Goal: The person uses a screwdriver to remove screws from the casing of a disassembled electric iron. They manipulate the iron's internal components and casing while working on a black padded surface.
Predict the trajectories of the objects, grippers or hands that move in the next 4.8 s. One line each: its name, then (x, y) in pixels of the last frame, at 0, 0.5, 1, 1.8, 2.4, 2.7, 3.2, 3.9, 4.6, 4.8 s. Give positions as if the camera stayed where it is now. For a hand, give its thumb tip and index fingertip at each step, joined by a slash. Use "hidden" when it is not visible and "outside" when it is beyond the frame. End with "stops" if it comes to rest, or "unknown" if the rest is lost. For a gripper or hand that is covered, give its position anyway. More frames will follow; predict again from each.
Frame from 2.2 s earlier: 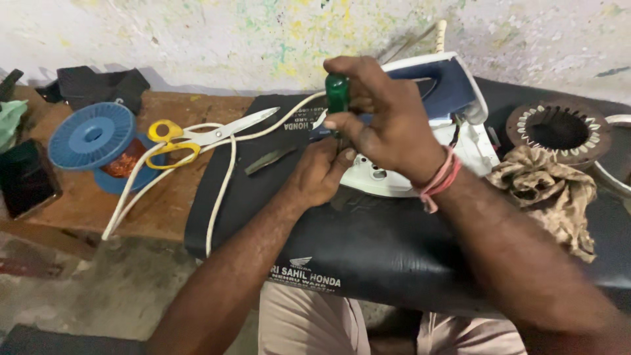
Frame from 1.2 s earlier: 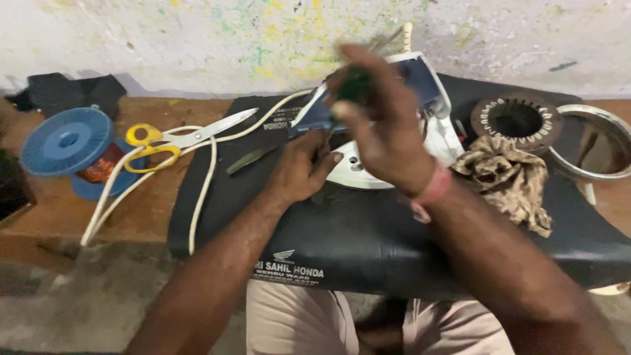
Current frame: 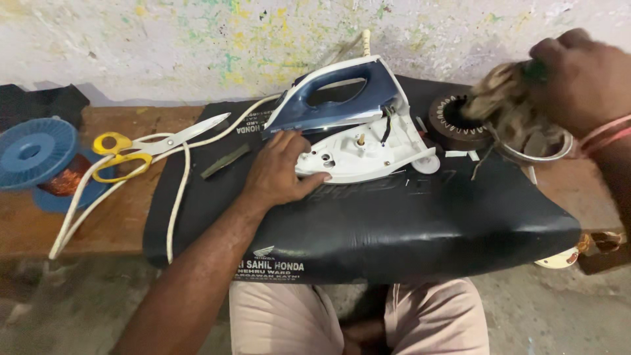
green-handled screwdriver: (533, 71) (459, 164) (429, 105) (469, 150) (455, 155) (440, 189) (422, 186) (377, 184) (458, 200) (457, 197)
white iron base: (360, 155) (361, 155) (353, 144) (355, 135) (354, 141) (358, 151) (362, 160) (383, 145) (369, 164) (369, 163)
crumpled brown rag: (508, 102) (537, 121) stops
left hand: (326, 177)/(306, 150) (327, 189)/(314, 143) (324, 176)/(313, 140) (316, 160)/(310, 140) (312, 166)/(310, 141) (307, 175)/(318, 146) (326, 187)/(324, 160) (366, 163)/(368, 153) (350, 151)/(350, 143) (352, 152)/(353, 144)
right hand: (524, 95)/(542, 56) (432, 172)/(424, 149) (418, 125)/(428, 112) (409, 162)/(397, 149) (406, 178)/(392, 164) (403, 213)/(386, 184) (389, 205)/(381, 175) (376, 175)/(374, 160) (400, 227)/(396, 200) (399, 227)/(396, 196)

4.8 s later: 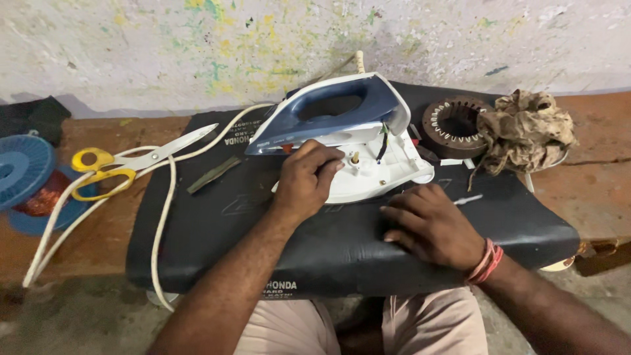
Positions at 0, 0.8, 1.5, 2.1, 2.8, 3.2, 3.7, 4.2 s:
green-handled screwdriver: (449, 204) (408, 198) stops
blue and white iron top housing: (332, 116) (332, 116) (341, 110) (361, 107) (367, 106) stops
left hand: (339, 163)/(340, 155) (335, 163)/(336, 156) (336, 164)/(338, 156) (335, 164)/(336, 157) (336, 132)/(334, 122) (351, 125)/(352, 114) (367, 125)/(367, 114) (363, 125)/(363, 113)
right hand: (389, 240)/(385, 208) (381, 81)/(360, 66) (380, 87)/(367, 86) (417, 98)/(390, 80) (426, 92)/(398, 78) (423, 94)/(396, 82) stops

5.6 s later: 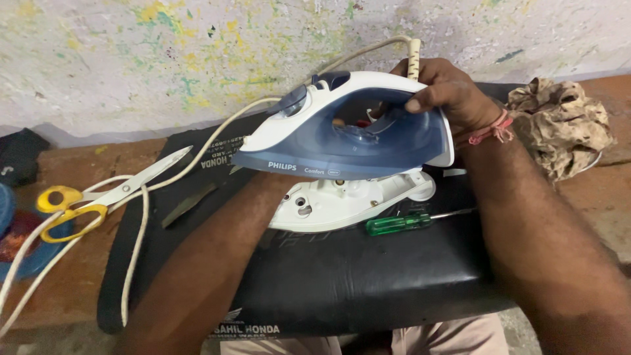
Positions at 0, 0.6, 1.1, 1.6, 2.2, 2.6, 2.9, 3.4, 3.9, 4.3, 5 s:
blue and white iron top housing: (350, 131) (350, 132) (352, 131) (353, 129) (341, 121) (340, 125) (341, 121) (349, 109) (333, 103) (288, 99) (295, 96)
white iron base: (343, 200) (343, 200) (343, 200) (343, 198) (342, 196) (341, 200) (341, 200) (358, 186) (342, 181) stops
left hand: (357, 144)/(354, 126) (362, 142)/(358, 124) (351, 144)/(347, 125) (352, 252)/(346, 221) (313, 193)/(291, 158) (316, 147)/(320, 128) (310, 144)/(313, 124) (308, 140)/(301, 122) (304, 142)/(292, 121) (270, 136)/(253, 118) (300, 135)/(270, 105)
right hand: (418, 106)/(386, 95) (418, 109)/(387, 95) (421, 110)/(388, 99) (417, 108)/(387, 92) (407, 105)/(383, 84) (401, 103)/(384, 79) (430, 95)/(432, 84) (303, 237)/(280, 203) (295, 260)/(278, 252) (313, 290)/(327, 268) (335, 241)/(346, 166)

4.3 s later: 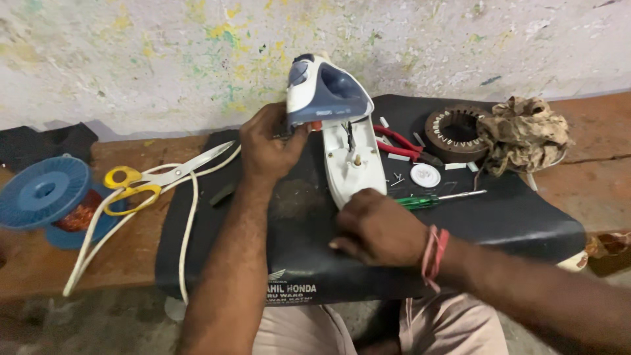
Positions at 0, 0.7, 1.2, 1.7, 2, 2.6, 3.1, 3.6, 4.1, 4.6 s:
green-handled screwdriver: (429, 200) (429, 200) (429, 200) (449, 188) (448, 192) (383, 135) (343, 137) (327, 133) (333, 132) (330, 129)
blue and white iron top housing: (325, 94) (328, 94) (322, 98) (319, 95) (328, 94) (318, 94) (318, 92) (314, 79) (320, 81) (321, 80)
left hand: (308, 122)/(297, 108) (329, 125)/(307, 100) (325, 138)/(313, 106) (317, 147)/(302, 104) (322, 150)/(304, 114) (312, 149)/(289, 111) (313, 148)/(274, 87) (312, 137)/(275, 91) (322, 142)/(271, 88) (322, 143)/(272, 90)
right hand: (338, 249)/(348, 232) (351, 216)/(359, 155) (376, 215)/(362, 157) (424, 229)/(414, 216) (447, 245)/(422, 227) (391, 120)/(404, 101) (354, 128)/(367, 105) (336, 123)/(345, 97) (341, 116)/(357, 101) (336, 115)/(350, 101)

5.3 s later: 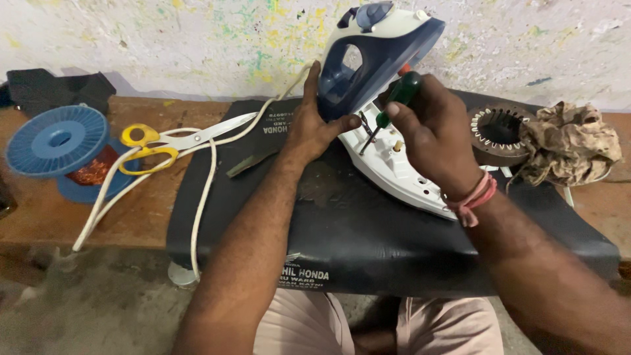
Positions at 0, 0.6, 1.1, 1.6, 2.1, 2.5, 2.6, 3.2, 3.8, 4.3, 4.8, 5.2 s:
green-handled screwdriver: (391, 109) (386, 105) (386, 107) (391, 105) (391, 104) (390, 106) (388, 105) (390, 107) (382, 107) (388, 107) (379, 105) (388, 101)
blue and white iron top housing: (375, 57) (377, 60) (375, 65) (387, 66) stops
white iron base: (392, 165) (392, 165) (392, 165) (391, 172) (391, 173) (388, 174) stops
left hand: (361, 126)/(314, 62) (362, 127)/(315, 62) (365, 126)/(315, 63) (374, 147)/(371, 137) (375, 143)/(373, 138) (372, 143)/(371, 140) (372, 144)/(370, 143) (375, 143)/(371, 141) (374, 142)/(376, 135) (372, 144)/(369, 140) stops
right hand: (387, 106)/(395, 97) (371, 111)/(383, 84) (363, 121)/(377, 97) (367, 122)/(379, 102) (377, 120)/(379, 101) (377, 122)/(378, 96) (372, 122)/(376, 105) (371, 123)/(389, 115) (370, 122)/(393, 115) (366, 126)/(375, 109) (367, 123)/(384, 114) (373, 115)/(376, 90)

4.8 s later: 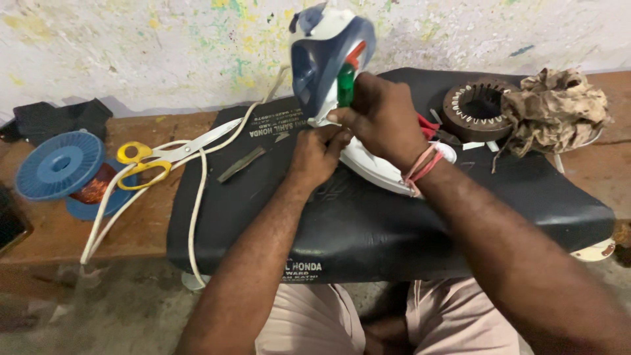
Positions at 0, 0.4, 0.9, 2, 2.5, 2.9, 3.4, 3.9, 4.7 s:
left hand: (349, 132)/(346, 134) (349, 131)/(348, 131) (348, 130)/(350, 130) (350, 127)/(346, 130) (349, 127)/(346, 127) (349, 130)/(346, 130) (347, 127)/(346, 121) (348, 131)/(346, 128) (350, 130)/(347, 129)
right hand: (336, 113)/(352, 102) (338, 104)/(338, 79) (343, 106)/(337, 73) (343, 107)/(341, 88) (343, 110)/(341, 85) (337, 112)/(344, 90) (336, 110)/(345, 89) (335, 112)/(347, 92) (342, 109)/(345, 94)

